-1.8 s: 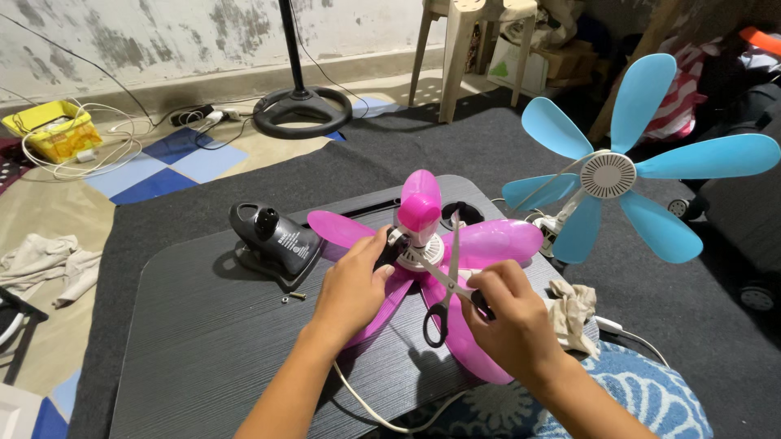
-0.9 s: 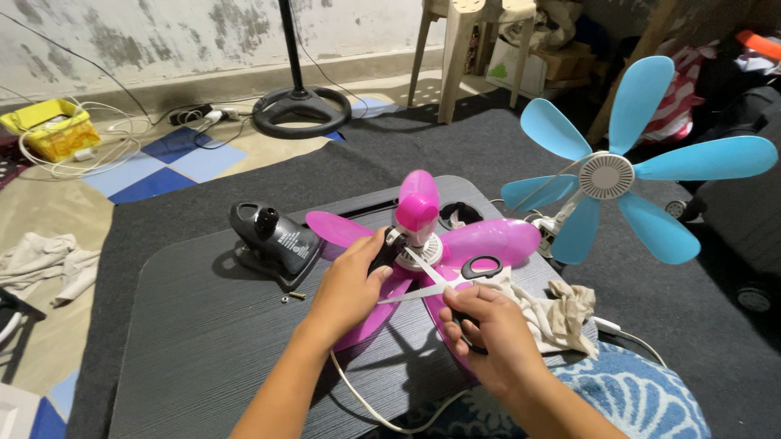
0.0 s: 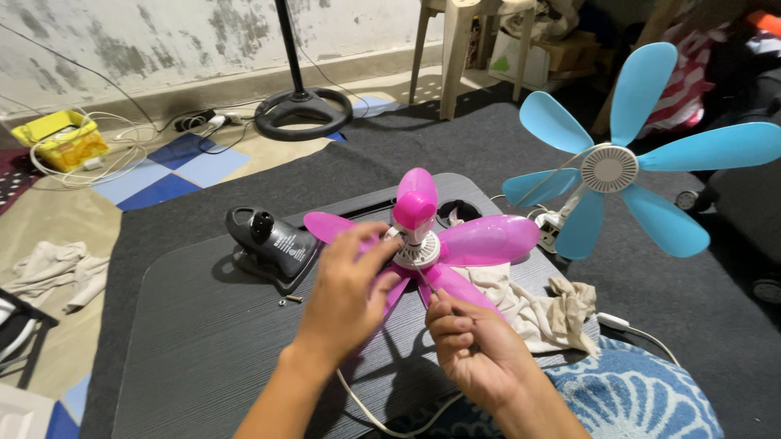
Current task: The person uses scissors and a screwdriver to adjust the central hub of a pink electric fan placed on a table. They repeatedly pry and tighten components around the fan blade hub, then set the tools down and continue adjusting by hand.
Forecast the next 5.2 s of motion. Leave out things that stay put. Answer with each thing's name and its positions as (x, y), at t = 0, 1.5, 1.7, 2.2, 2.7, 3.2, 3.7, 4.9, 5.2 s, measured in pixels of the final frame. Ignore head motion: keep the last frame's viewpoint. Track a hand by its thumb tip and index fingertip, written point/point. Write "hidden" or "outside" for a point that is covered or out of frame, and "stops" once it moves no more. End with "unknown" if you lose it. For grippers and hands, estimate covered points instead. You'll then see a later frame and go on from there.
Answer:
pink electric fan: (416, 248) (400, 245) (401, 246) (403, 247) stops
left hand: (391, 283)/(394, 246) (372, 272)/(362, 224) (367, 276)/(364, 227) (370, 275)/(366, 226) (372, 278)/(368, 229) (373, 278)/(366, 233) (387, 272)/(379, 230) (385, 270)/(373, 229) (386, 271)/(372, 229)
right hand: (447, 297)/(442, 299) (452, 299)/(444, 264) (450, 297)/(463, 272) (451, 296)/(449, 307) (434, 290)/(440, 282) (473, 267)/(460, 279) (446, 295)/(458, 287) (426, 333)/(449, 259) (437, 298)/(435, 269)

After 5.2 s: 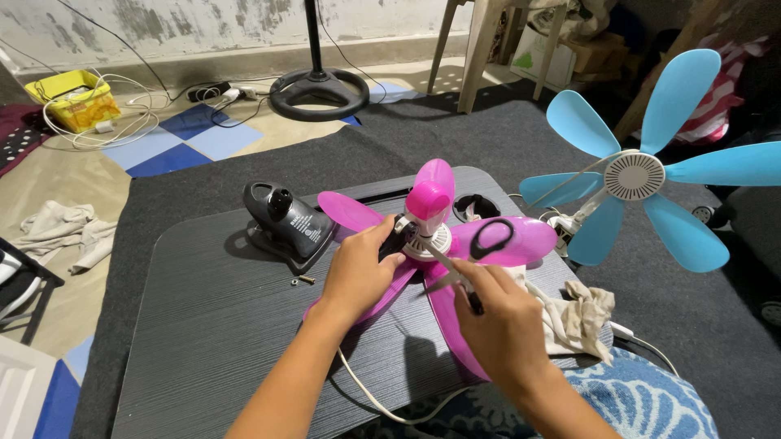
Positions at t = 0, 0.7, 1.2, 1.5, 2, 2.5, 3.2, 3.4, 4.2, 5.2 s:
black-handled scissors: (454, 276) (448, 269) (453, 277) (452, 273) (464, 259) (456, 272) (457, 268) (458, 272) (437, 291) (444, 291)
left hand: (403, 258)/(392, 216) (404, 258)/(393, 215) (402, 260)/(390, 215) (404, 259)/(403, 222) (403, 257)/(393, 216) (401, 257)/(393, 218) (400, 257)/(393, 219) (402, 258)/(392, 219) (411, 276)/(395, 218) (433, 293)/(395, 211)
right hand: (454, 290)/(455, 260) (469, 334)/(441, 270) (475, 348)/(462, 300) (484, 339)/(461, 296) (501, 259)/(487, 266) (475, 306)/(486, 278) (466, 287)/(476, 281) (461, 285)/(484, 303) (447, 297)/(436, 313) (429, 303)/(429, 293)

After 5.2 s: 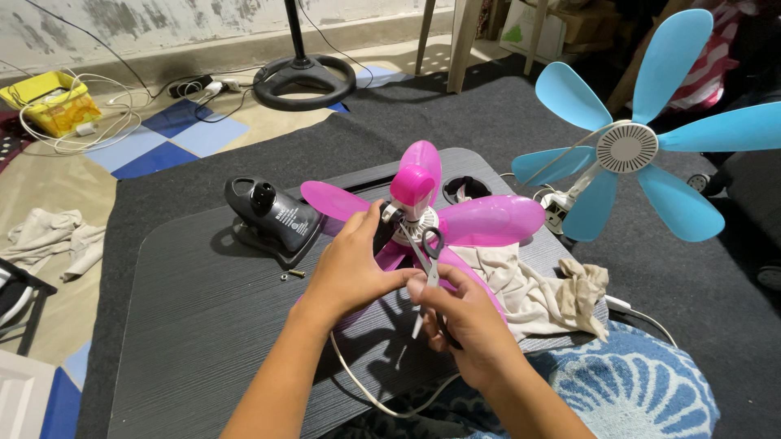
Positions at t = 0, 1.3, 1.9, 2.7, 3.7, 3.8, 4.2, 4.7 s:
black-handled scissors: (432, 276) (433, 266) (431, 266) (433, 276) (451, 257) (446, 263) (438, 270) (444, 256)
left hand: (420, 279)/(377, 197) (390, 238)/(383, 206) stops
right hand: (417, 290)/(417, 279) (448, 272)/(439, 271) (434, 294)/(435, 256) (421, 350)/(420, 260) (466, 246)/(463, 257) (462, 254)/(462, 263) (447, 281)/(458, 237) (450, 271)/(450, 245)

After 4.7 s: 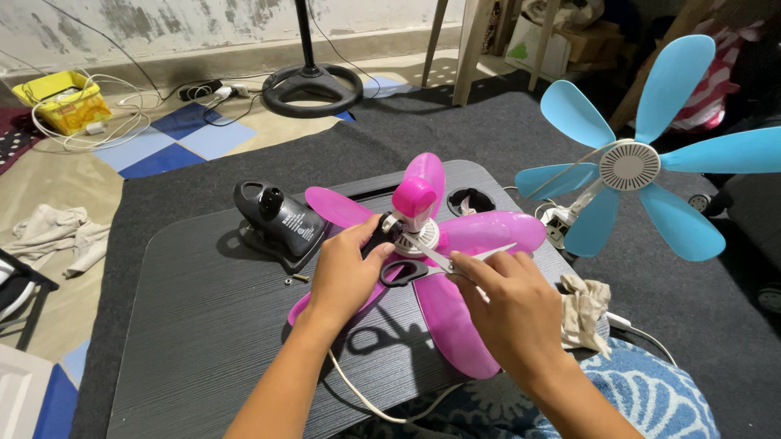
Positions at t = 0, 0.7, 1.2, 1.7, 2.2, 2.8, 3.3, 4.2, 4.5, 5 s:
black-handled scissors: (449, 266) (446, 265) (437, 276) (461, 281) (448, 268) stops
right hand: (455, 281)/(456, 255) (447, 278)/(447, 293) (457, 279)/(446, 286) (457, 300)/(449, 305) (450, 291)/(451, 280) stops

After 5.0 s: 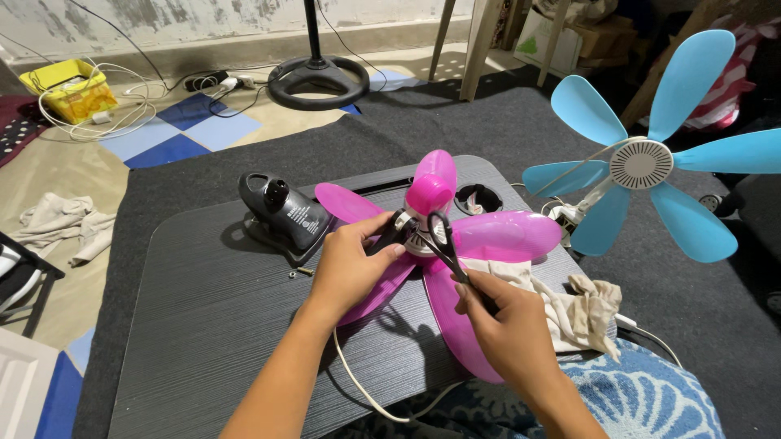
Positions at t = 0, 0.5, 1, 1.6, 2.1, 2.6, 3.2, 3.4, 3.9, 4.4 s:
black-handled scissors: (458, 268) (465, 268) (461, 256) (470, 249) (477, 247) (463, 249) (463, 241) (467, 238) (462, 237) (474, 265)
right hand: (462, 292)/(458, 278) (482, 268)/(454, 283) (464, 265)/(467, 248) (505, 213)/(516, 191) (502, 229)/(489, 232) (475, 255)/(466, 238) (483, 248)/(491, 246) (476, 240)/(481, 245) (471, 234)/(452, 199) (483, 275)/(486, 274)

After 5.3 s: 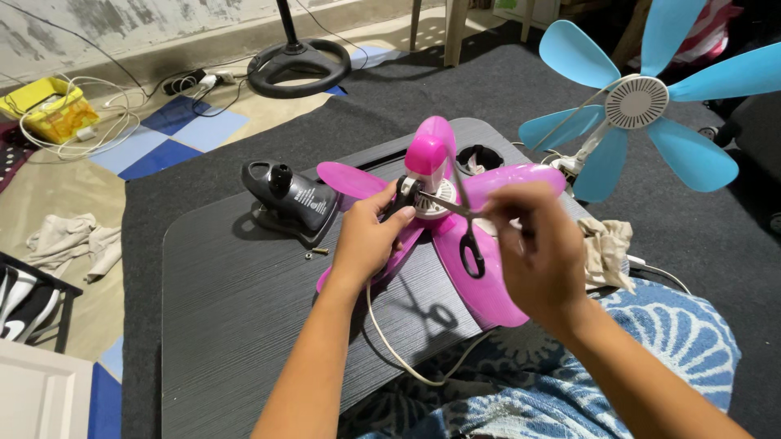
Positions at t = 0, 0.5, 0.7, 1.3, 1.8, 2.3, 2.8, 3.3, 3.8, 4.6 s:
black-handled scissors: (469, 213) (475, 221) (477, 220) (478, 219) (483, 213) (485, 216) (477, 225) (493, 208) (472, 222) (499, 220)
left hand: (412, 213)/(406, 178) (413, 217)/(410, 181) (410, 219)/(408, 181) (407, 218)/(409, 185) (401, 225)/(402, 189) (405, 219)/(406, 186) (406, 218)/(406, 185) (414, 218)/(415, 190) (410, 213)/(415, 199) (409, 216)/(415, 201)
right hand: (495, 214)/(499, 199) (531, 215)/(525, 187) (526, 223)/(518, 207) (505, 245)/(512, 217) (520, 223)/(524, 221) (518, 215)/(525, 195) (504, 233)/(523, 237) (524, 217)/(522, 198) (497, 254)/(510, 233) (519, 229)/(526, 223)

